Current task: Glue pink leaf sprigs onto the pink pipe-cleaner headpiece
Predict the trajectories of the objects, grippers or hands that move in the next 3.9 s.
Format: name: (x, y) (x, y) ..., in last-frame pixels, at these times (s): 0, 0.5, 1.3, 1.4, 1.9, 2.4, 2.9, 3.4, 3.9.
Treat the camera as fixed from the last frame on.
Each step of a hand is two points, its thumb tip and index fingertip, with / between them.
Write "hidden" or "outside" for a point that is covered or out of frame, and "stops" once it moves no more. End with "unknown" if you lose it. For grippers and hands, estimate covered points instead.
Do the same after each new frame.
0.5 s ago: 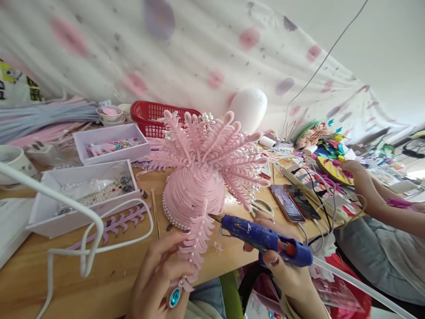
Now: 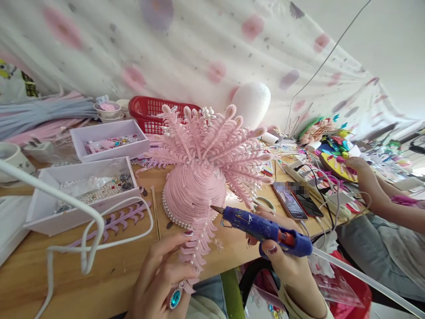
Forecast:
blue hot glue gun: (263, 229) (260, 235) (259, 241) (260, 240) (259, 233) (258, 230) (257, 241) (257, 246) (262, 242)
pink leaf sprig with pearls and blue gem pendant: (198, 245) (196, 245) (193, 247) (193, 246) (194, 244) (194, 243) (192, 243) (189, 242) (186, 240)
left hand: (181, 266)/(193, 275) (179, 269)/(190, 277) (175, 270)/(187, 276) (174, 271)/(186, 277) (175, 270)/(186, 278) (175, 269)/(186, 277) (174, 269)/(185, 277) (172, 268)/(182, 276) (171, 267)/(178, 274)
right hand: (262, 244)/(255, 245) (258, 252)/(252, 248) (256, 261)/(253, 253) (259, 264)/(252, 253) (253, 249)/(251, 244) (253, 246)/(251, 245) (255, 264)/(252, 254) (255, 270)/(251, 258) (256, 259)/(253, 253)

